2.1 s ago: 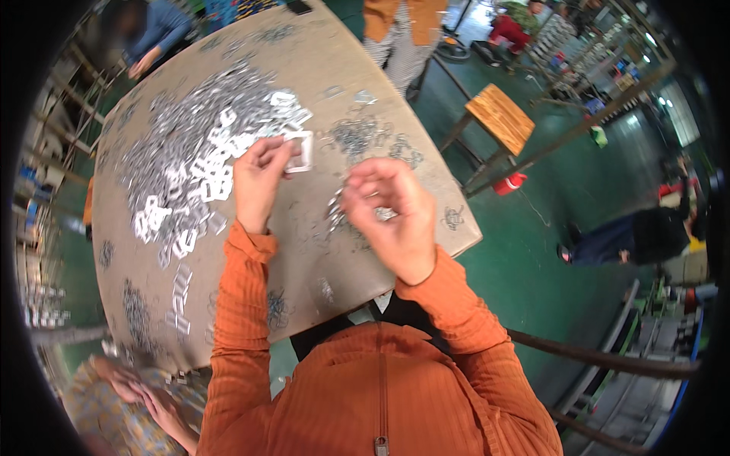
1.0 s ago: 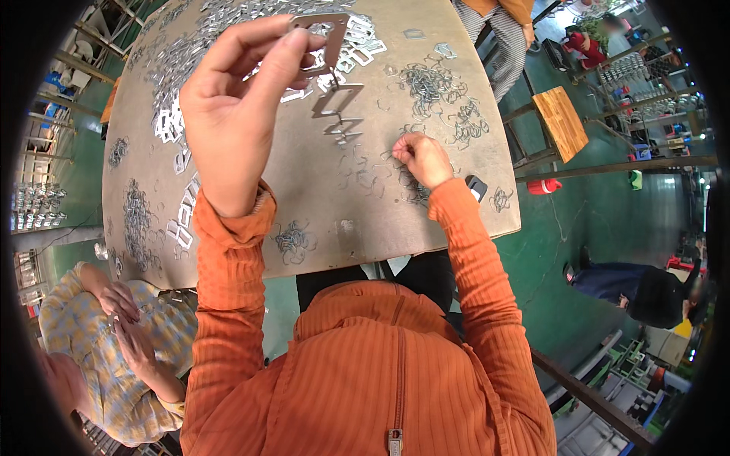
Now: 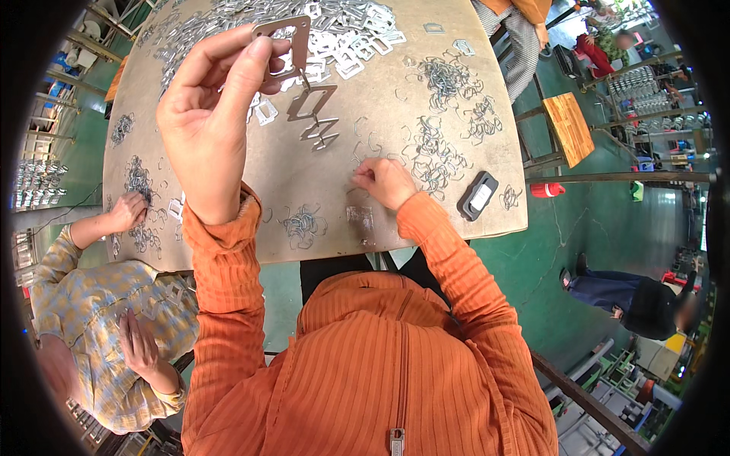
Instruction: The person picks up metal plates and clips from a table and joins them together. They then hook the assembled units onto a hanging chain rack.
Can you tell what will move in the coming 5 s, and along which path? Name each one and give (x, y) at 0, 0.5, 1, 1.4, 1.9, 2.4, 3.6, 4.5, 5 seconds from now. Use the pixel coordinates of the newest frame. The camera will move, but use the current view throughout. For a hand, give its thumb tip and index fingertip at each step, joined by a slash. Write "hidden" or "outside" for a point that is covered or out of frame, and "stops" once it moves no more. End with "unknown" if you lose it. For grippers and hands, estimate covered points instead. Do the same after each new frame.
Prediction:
chain of linked metal plates: (314, 111) (299, 127) (275, 202) (205, 248) (308, 324) (427, 306) (401, 281) (409, 272) (412, 269)
rectangular metal plate: (282, 48) (252, 67) (207, 137) (114, 210) (243, 294) (432, 307) (405, 280) (410, 271) (416, 267)
left hand: (255, 49)/(258, 26) (223, 70)/(226, 43) (111, 177)/(124, 124) (59, 276)/(54, 227) (186, 319)/(184, 275) (419, 308)/(431, 303) (405, 283)/(414, 276) (406, 276)/(411, 269) (405, 272)/(407, 266)
right hand: (365, 173)/(369, 170) (385, 137)/(383, 133) (339, 196)/(334, 191) (303, 193)/(296, 192) (429, 170)/(424, 165) (402, 147)/(400, 144) (366, 159)/(367, 155) (430, 278)/(434, 267) (436, 273)/(444, 272)

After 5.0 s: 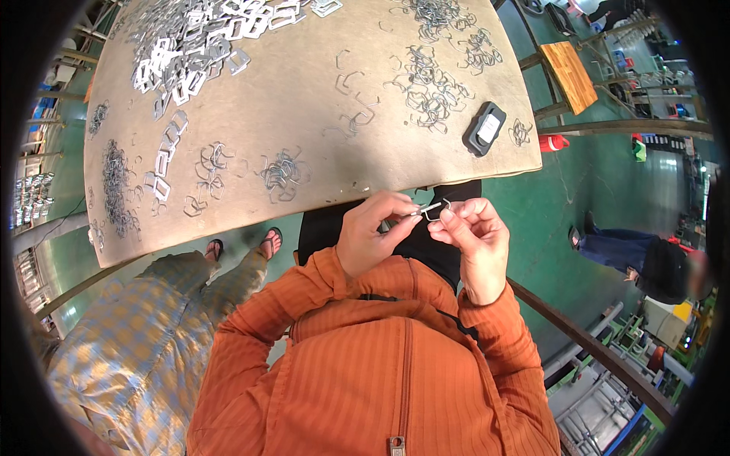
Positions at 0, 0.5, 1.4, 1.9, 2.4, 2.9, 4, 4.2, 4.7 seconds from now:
chain of linked metal plates: (417, 212) (427, 216) (412, 210) (432, 219) (437, 215) (426, 207) (435, 210) (422, 210) (424, 208)
rectangular metal plate: hidden hidden (236, 72) (428, 193) (432, 202) (425, 204) (438, 209) stops
bent wire clip: hidden hidden hidden hidden hidden hidden (450, 201) (456, 218) (443, 219)
left hand: (409, 218)/(411, 209) (417, 225)/(422, 215) (242, 76)/(235, 63) (423, 181)/(426, 164) (427, 207)/(436, 191) (416, 211)/(425, 197) (422, 223)/(426, 207) (311, 58)/(314, 52) (274, 28)/(273, 22)
right hand: (448, 214)/(458, 212) (451, 224)/(466, 229) (437, 227)/(456, 236) (441, 229)/(458, 238) (448, 220)/(458, 217) (440, 117)/(440, 116) (454, 211)/(452, 211) (457, 227)/(457, 225) (447, 225)/(449, 226)

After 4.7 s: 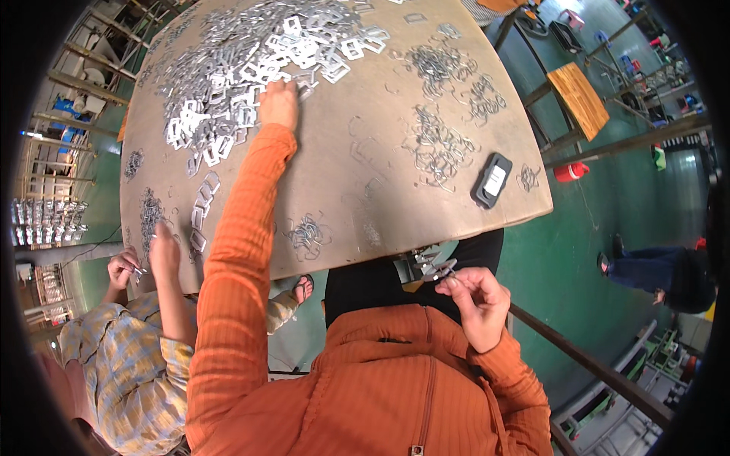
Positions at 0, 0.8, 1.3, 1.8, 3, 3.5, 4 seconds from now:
chain of linked metal plates: (431, 267) (441, 271) (433, 261) (434, 263) (429, 275) (436, 265) (447, 274)
rectangular metal plate: hidden (441, 257) (443, 269) (442, 268) (448, 282) (445, 269) hidden
rectangular metal plate: hidden hidden hidden hidden hidden (298, 109) (451, 252)
bent wire clip: hidden hidden hidden hidden (468, 287) (453, 274) (456, 275)
left hand: (294, 93)/(293, 87) (427, 272)/(423, 261) (427, 281)/(426, 269) (427, 275)/(433, 261) (303, 107)/(298, 100) (302, 113)/(299, 111) (437, 256)/(440, 246)
right hand: (452, 281)/(454, 281) (449, 281)/(454, 280) (484, 158)/(486, 158) (465, 125)/(469, 123) (464, 296)/(481, 301) (454, 281)/(468, 287) (457, 284)/(468, 291)

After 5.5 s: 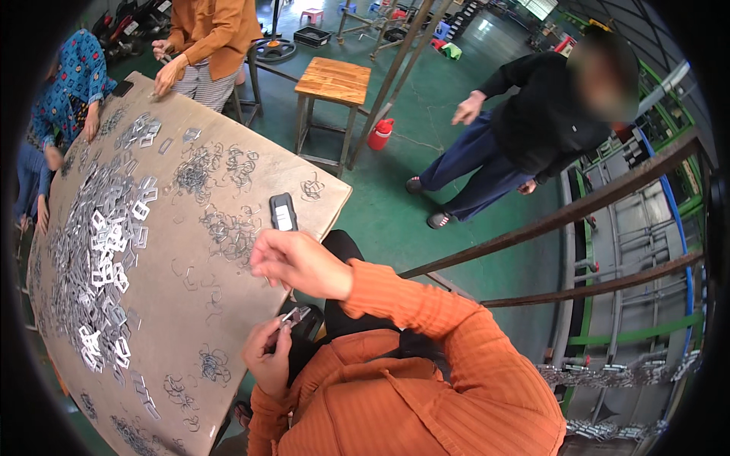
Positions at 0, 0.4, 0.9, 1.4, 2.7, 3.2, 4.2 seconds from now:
chain of linked metal plates: (294, 317) (292, 318) (297, 328) (285, 326) (284, 312) (285, 316) (277, 319)
left hand: (280, 330)/(277, 319) (288, 328)/(282, 319) (296, 330)/(290, 321) (124, 262)/(122, 254) (291, 327)/(285, 321) (296, 333)/(289, 329) (288, 333)/(280, 329)
right hand: (258, 271)/(257, 264) (308, 316)/(310, 304) (310, 317)/(319, 312) (316, 330)/(325, 324) (308, 289)/(310, 282) (212, 244)/(210, 230) (238, 243)/(240, 242)

